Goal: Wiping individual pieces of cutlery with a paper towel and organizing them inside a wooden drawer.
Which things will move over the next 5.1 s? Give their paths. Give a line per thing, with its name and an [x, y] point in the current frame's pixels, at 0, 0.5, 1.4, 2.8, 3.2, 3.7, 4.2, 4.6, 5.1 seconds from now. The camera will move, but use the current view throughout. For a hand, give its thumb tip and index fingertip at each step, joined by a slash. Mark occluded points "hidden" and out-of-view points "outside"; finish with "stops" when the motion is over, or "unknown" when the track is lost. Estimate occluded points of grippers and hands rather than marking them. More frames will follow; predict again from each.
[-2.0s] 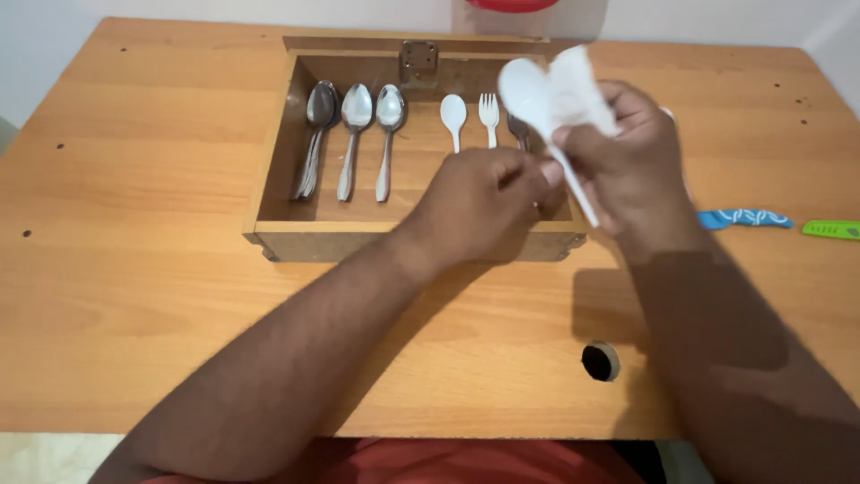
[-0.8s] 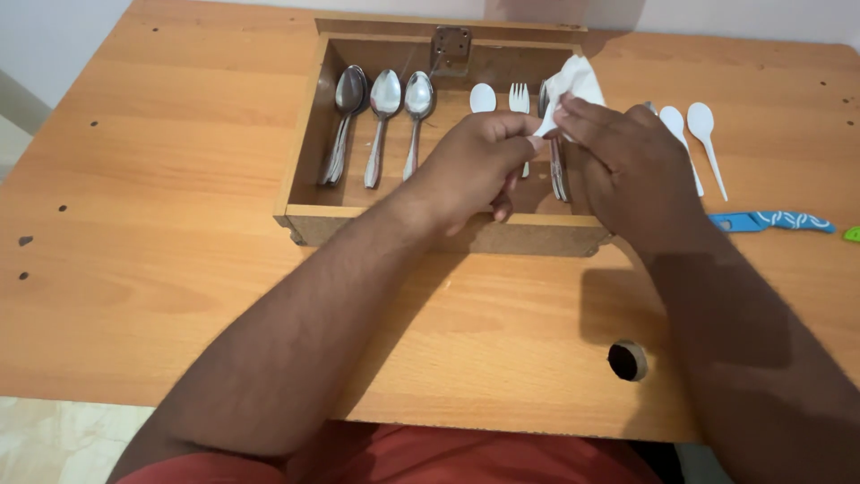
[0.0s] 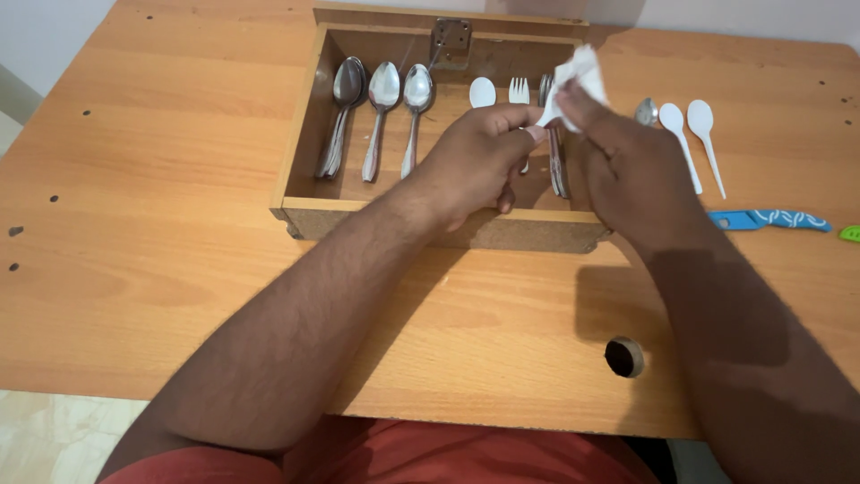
white paper towel: [579, 81] [518, 136] [568, 86] [580, 73] [647, 47] [643, 60] [651, 59] [787, 102] [737, 127]
white plastic spoon: [546, 118] [524, 103] [541, 122] [546, 117] [496, 100] [490, 103] [489, 113] [491, 112] [481, 97]
left hand: [533, 131]/[549, 119] [490, 73]/[529, 101] [530, 136]/[550, 140] [537, 135]/[550, 139] [496, 133]/[487, 128] [470, 119]/[469, 126] [477, 113]/[462, 130] [475, 99]/[472, 82] [541, 154]/[522, 151]
right hand: [579, 143]/[554, 95] [535, 193]/[495, 162] [587, 138]/[555, 101] [592, 124]/[568, 89] [671, 98]/[654, 54] [665, 101]/[650, 66] [682, 100]/[664, 65] [812, 112]/[804, 102] [743, 142]/[745, 153]

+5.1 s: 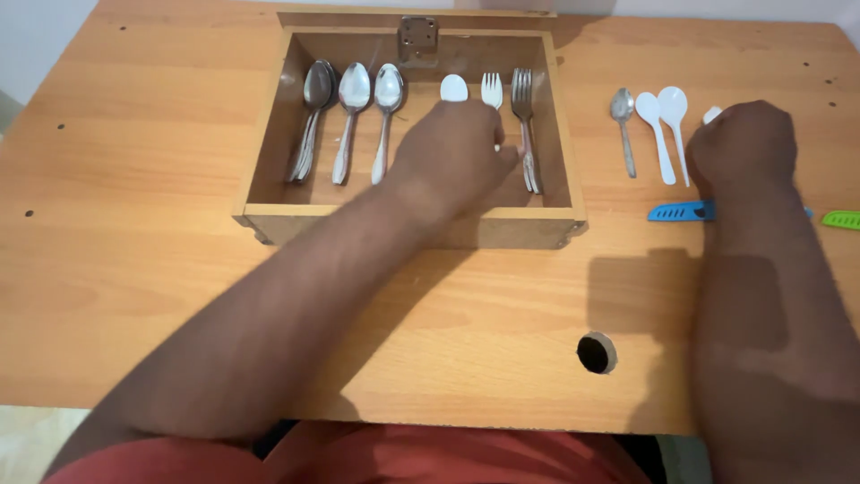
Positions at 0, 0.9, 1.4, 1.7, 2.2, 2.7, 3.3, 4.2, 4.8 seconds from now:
white paper towel: [712, 116] [671, 85] [509, 110] [554, 110] [524, 92] [560, 92] [502, 105] [484, 138] [482, 165]
white plastic spoon: [677, 130] [650, 40] [477, 102] [481, 105] [498, 115] [497, 118] [493, 117] [479, 104] [504, 92]
left hand: [506, 152]/[489, 149] [503, 144]/[515, 150] [472, 114]/[496, 121] [475, 123]/[500, 113] [494, 135]/[518, 121] [488, 132]/[511, 136] [485, 132]/[493, 150] [452, 86]/[494, 144] [462, 90]/[509, 118]
right hand: [719, 130]/[722, 141] [658, 79]/[662, 88] [514, 166]/[497, 139] [567, 122]/[573, 82] [534, 137]/[520, 103] [575, 111]/[558, 78] [528, 155]/[501, 116] [493, 170]/[466, 129] [515, 177]/[468, 164]

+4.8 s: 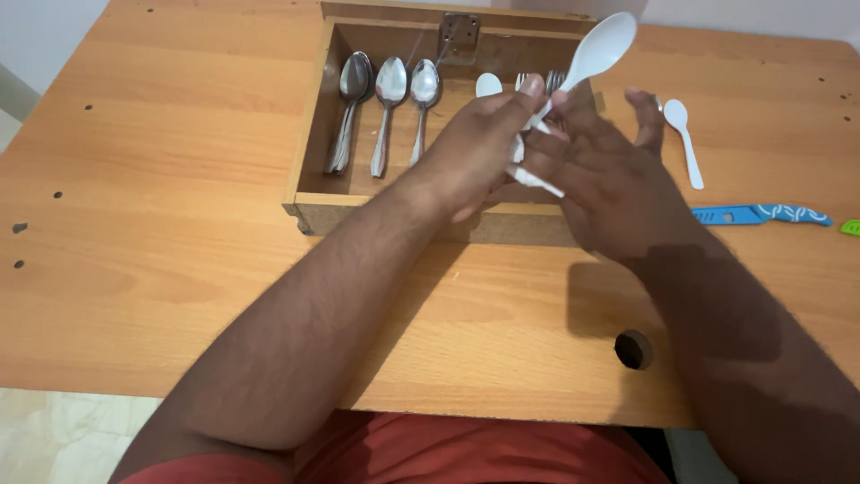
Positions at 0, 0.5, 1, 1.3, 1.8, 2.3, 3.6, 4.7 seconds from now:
white paper towel: [529, 159] [569, 79] [628, 60] [641, 73] [689, 71] [704, 68] [692, 126] [565, 94]
white plastic spoon: [567, 86] [579, 81] [555, 94] [543, 92] [507, 97] [502, 103] [481, 97] [481, 97]
white plastic spoon with wide handle: [687, 140] [687, 140] [687, 140] [687, 140] [687, 140] [687, 140] [691, 118] [535, 106]
left hand: [525, 82]/[559, 113] [553, 114]/[558, 142] [521, 122]/[545, 139] [528, 131]/[530, 114] [496, 118]/[491, 111] [492, 109]/[477, 113] [545, 150]/[524, 159] [552, 128]/[551, 159]
right hand: [560, 172]/[517, 157] [598, 131]/[570, 88] [657, 116]/[632, 62] [677, 120]/[655, 68] [715, 111]/[710, 62] [729, 102]/[720, 62] [696, 136]/[692, 129] [558, 138]/[562, 135]

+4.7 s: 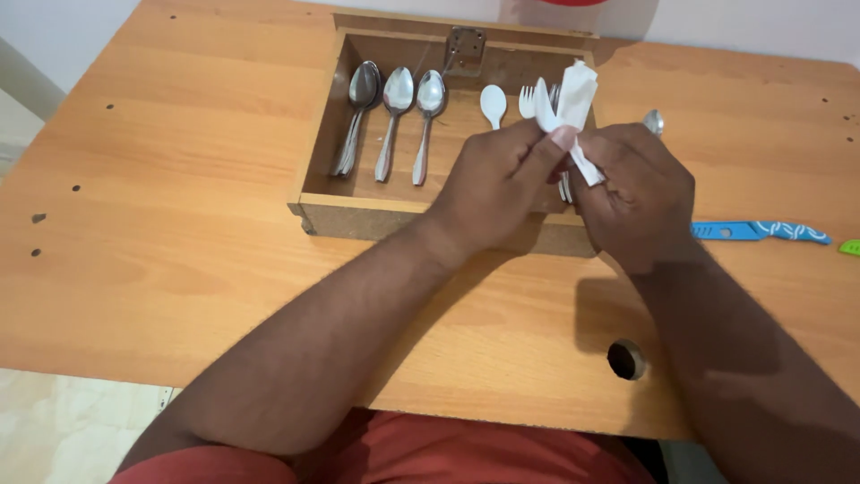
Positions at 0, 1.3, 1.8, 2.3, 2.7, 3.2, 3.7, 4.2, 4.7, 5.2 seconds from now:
white paper towel: [578, 108] [567, 110] [579, 94] [567, 103] [570, 100] [571, 98] [582, 91] [572, 110] [525, 162] [534, 158]
left hand: [564, 139]/[562, 169] [545, 141]/[549, 160] [543, 140]/[539, 166] [540, 135]/[551, 150] [538, 134]/[550, 153] [527, 89]/[539, 157] [541, 108]/[520, 164] [545, 107]/[558, 154] [514, 80]/[546, 128] [535, 91]/[558, 136]
right hand: [570, 149]/[573, 146] [597, 157]/[568, 115] [599, 151]/[577, 112] [583, 153]/[560, 114] [572, 153]/[559, 115] [579, 155]/[563, 110] [575, 139]/[577, 97] [599, 150]/[564, 111] [530, 191]/[490, 153] [558, 172]/[528, 132]

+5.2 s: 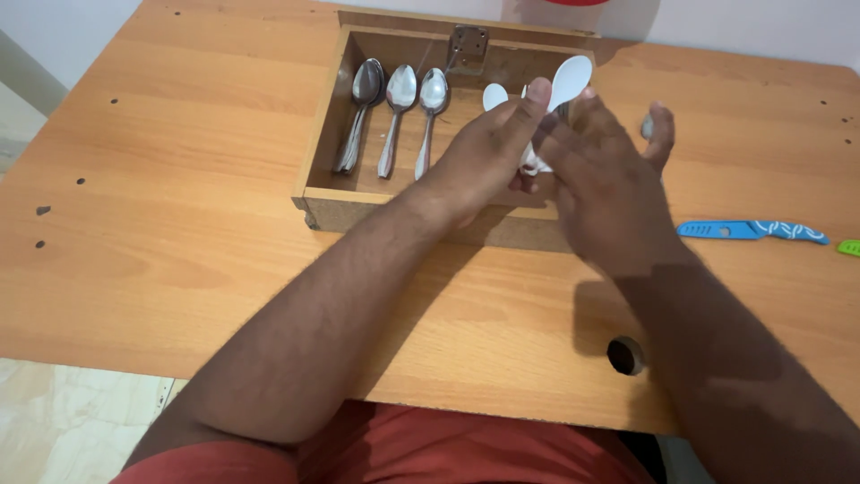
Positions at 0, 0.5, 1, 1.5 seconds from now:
white paper towel: [535, 156] [572, 125] [720, 89] [705, 149]
white plastic spoon with wide handle: [554, 102] [554, 124] [511, 100] [473, 128]
left hand: [536, 87]/[559, 133] [541, 129]/[556, 148] [513, 114]/[514, 125] [465, 126]/[467, 137]
right hand: [559, 170]/[529, 130] [594, 133]/[578, 106] [752, 116]/[747, 76] [731, 157]/[719, 163]

